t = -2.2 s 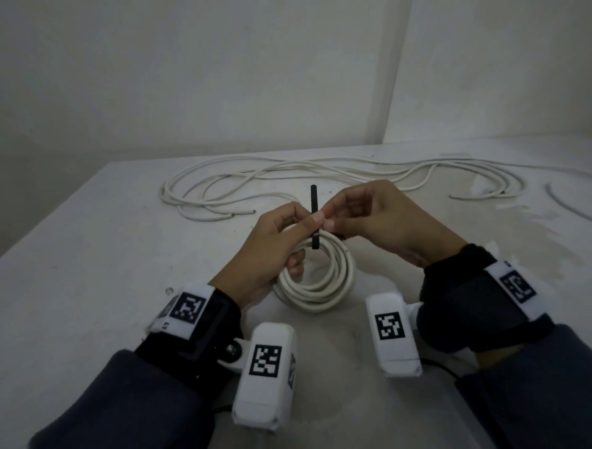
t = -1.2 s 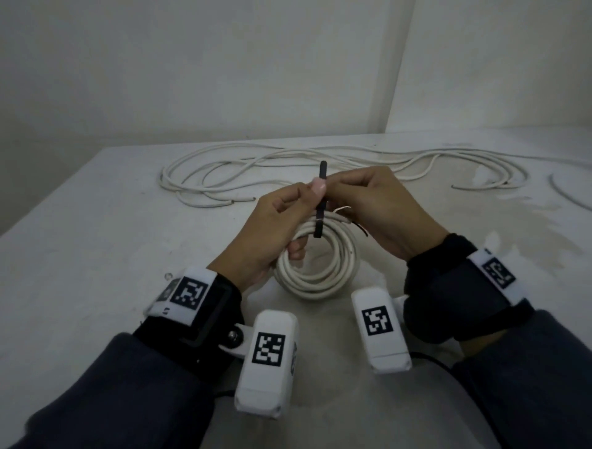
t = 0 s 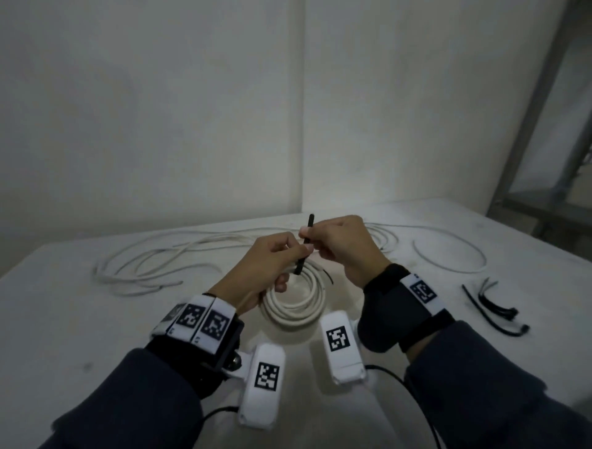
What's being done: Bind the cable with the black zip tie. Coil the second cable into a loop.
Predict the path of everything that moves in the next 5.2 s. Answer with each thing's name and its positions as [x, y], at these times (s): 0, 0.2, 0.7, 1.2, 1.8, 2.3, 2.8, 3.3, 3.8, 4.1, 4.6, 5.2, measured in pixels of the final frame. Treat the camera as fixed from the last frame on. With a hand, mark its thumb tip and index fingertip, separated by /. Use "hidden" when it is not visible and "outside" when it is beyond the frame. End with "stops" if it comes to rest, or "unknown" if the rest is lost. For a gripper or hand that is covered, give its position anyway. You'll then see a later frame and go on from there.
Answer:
coiled white cable: [294, 296] [331, 283] [402, 247] [455, 229] stops
black zip tie: [305, 244] [341, 235] [399, 219] [435, 223] [477, 228] stops
long white cable: [268, 231] [268, 231] [268, 231] [391, 238] [352, 244] [336, 158] [229, 279] [179, 267] [237, 342] [269, 364] [265, 281] [241, 303]
left hand: [311, 245]/[294, 256] [349, 233]/[338, 242] [397, 204]/[401, 218] [405, 253]/[400, 245] [338, 231]/[335, 231] [308, 198]/[316, 211] [185, 200]/[193, 203] [101, 180]/[112, 170] [125, 270]/[83, 261] [224, 282]/[227, 308] [231, 285]/[238, 303] [181, 283]/[180, 271]
right hand: [300, 231]/[302, 237] [341, 217]/[338, 223] [408, 221]/[404, 228] [467, 220]/[461, 215] [411, 243]/[415, 244] [371, 188]/[355, 175] [335, 318]/[318, 314] [282, 304]/[295, 304] [305, 283]/[320, 266] [305, 282]/[285, 267] [300, 263]/[310, 243] [291, 256]/[286, 256]

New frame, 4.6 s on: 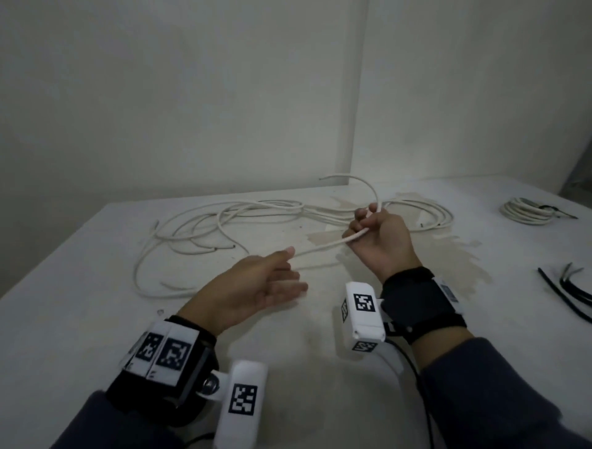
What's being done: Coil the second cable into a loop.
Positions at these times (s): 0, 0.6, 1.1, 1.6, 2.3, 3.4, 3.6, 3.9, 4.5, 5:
long white cable: [319, 248] [289, 269] [289, 274] [287, 277] [294, 260] [279, 241] [282, 237] [293, 238] [304, 248] [293, 274]
left hand: [293, 248]/[296, 267] [237, 245]/[236, 233] [255, 236]/[241, 219] [253, 237]/[260, 229] [284, 240]/[292, 241] [272, 237]/[272, 239] [280, 239]/[279, 241] [291, 244]/[299, 242] [234, 233]/[240, 238] [255, 229]/[273, 236]
right hand: [360, 231]/[371, 212] [345, 226]/[341, 225] [333, 217]/[334, 223] [316, 228]/[308, 223] [305, 215]/[294, 214] [284, 258]/[287, 248] [293, 238]/[294, 236] [302, 230]/[302, 230] [324, 223]/[314, 223] [289, 245]/[300, 243]

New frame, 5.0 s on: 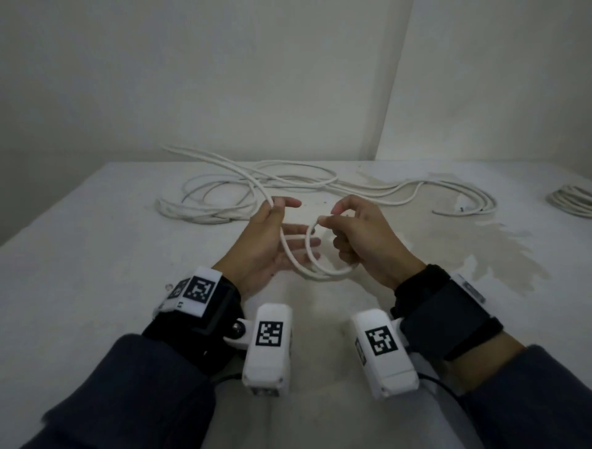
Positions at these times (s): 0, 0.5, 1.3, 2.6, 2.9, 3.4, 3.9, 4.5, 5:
long white cable: [322, 255] [317, 242] [305, 239] [317, 237] [307, 242] [313, 220] [321, 213] [343, 184] [335, 207]
left hand: [283, 199]/[303, 209] [285, 208]/[286, 218] [285, 190]/[281, 208] [306, 200]/[323, 205] [305, 202]/[300, 230] [303, 185]/[319, 181] [299, 169]/[309, 186] [351, 235]/[366, 253] [305, 200]/[320, 191]
right hand: [321, 220]/[335, 219] [330, 229]/[326, 209] [318, 221]/[308, 216] [314, 212]/[330, 188] [307, 232]/[298, 188] [312, 209]/[308, 224] [333, 168]/[331, 199] [372, 157]/[362, 179] [361, 181]/[350, 202]

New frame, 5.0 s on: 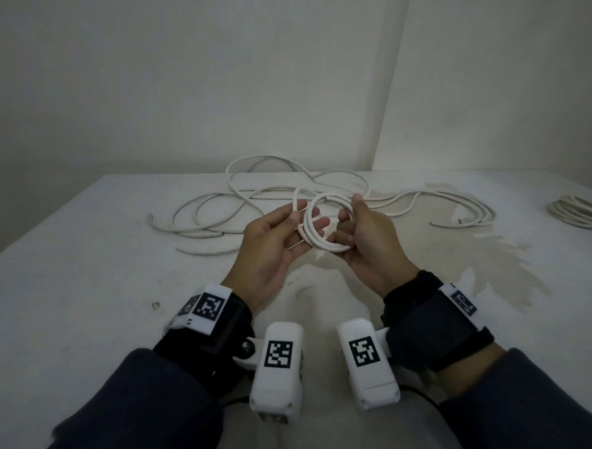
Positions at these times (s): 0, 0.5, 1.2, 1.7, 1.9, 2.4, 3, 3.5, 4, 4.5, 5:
long white cable: [327, 221] [309, 244] [303, 252] [309, 249] [304, 242] [302, 233] [301, 214] [319, 210] [319, 217] [315, 243] [301, 256]
left hand: [296, 214]/[312, 205] [302, 203]/[311, 227] [311, 216]/[295, 244] [318, 218]/[307, 242] [308, 208]/[298, 234] [291, 198]/[292, 228] [339, 254]/[353, 271] [299, 215]/[294, 199] [293, 203]/[305, 189] [294, 206]/[318, 216] [315, 216]/[303, 253]
right hand: [354, 194]/[342, 216] [318, 199]/[312, 226] [321, 210]/[318, 217] [340, 197]/[342, 194] [334, 204]/[335, 218] [318, 205]/[301, 228] [327, 180]/[324, 206] [350, 191]/[338, 203] [342, 190]/[336, 210] [323, 210]/[304, 214] [308, 243]/[287, 199]

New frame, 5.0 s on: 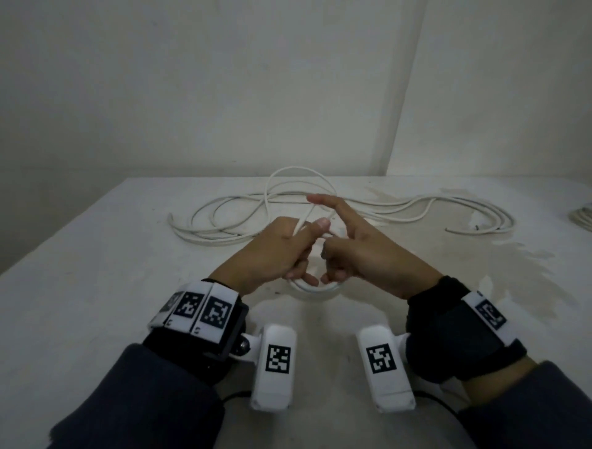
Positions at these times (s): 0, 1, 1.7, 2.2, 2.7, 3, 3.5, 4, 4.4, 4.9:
long white cable: [315, 259] [305, 230] [308, 238] [313, 233] [345, 199] [333, 201] [344, 211] [322, 240] [321, 253] [319, 256]
left hand: [331, 221]/[318, 256] [292, 187]/[285, 223] [283, 187]/[282, 225] [279, 190]/[289, 227] [329, 221]/[349, 270] [363, 272]/[373, 289] [300, 220]/[298, 204] [293, 206]/[311, 209] [308, 216]/[325, 212] [312, 212]/[325, 224]
right hand: [322, 247]/[303, 203] [336, 215]/[346, 223] [332, 222]/[346, 232] [332, 210]/[310, 221] [378, 171]/[368, 193] [369, 172]/[359, 194] [376, 187]/[365, 205] [342, 207]/[341, 227] [330, 219]/[327, 238] [356, 194]/[316, 222]

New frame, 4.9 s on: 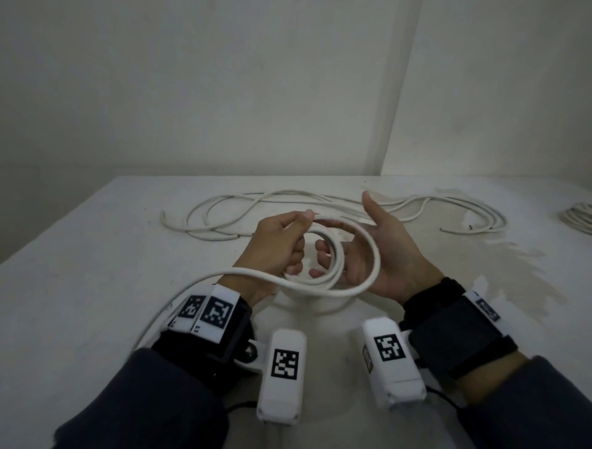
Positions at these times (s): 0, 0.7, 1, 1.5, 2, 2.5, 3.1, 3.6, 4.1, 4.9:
long white cable: [316, 256] [314, 237] [317, 243] [318, 255] [338, 234] [404, 228] [362, 220] [372, 205] [358, 222] [331, 251]
left hand: [309, 212]/[322, 224] [286, 192]/[288, 218] [295, 197]/[295, 222] [313, 208]/[323, 224] [300, 214]/[314, 213] [312, 219]/[321, 228] [289, 190]/[306, 173] [284, 210]/[305, 205] [271, 207]/[290, 198] [275, 193]/[293, 182]
right hand: [353, 194]/[313, 222] [335, 203]/[311, 193] [338, 215]/[323, 197] [329, 206]/[317, 239] [359, 193]/[354, 216] [438, 219]/[427, 222] [393, 199]/[379, 208] [408, 194]/[401, 200] [388, 199]/[389, 212] [343, 211]/[348, 232]

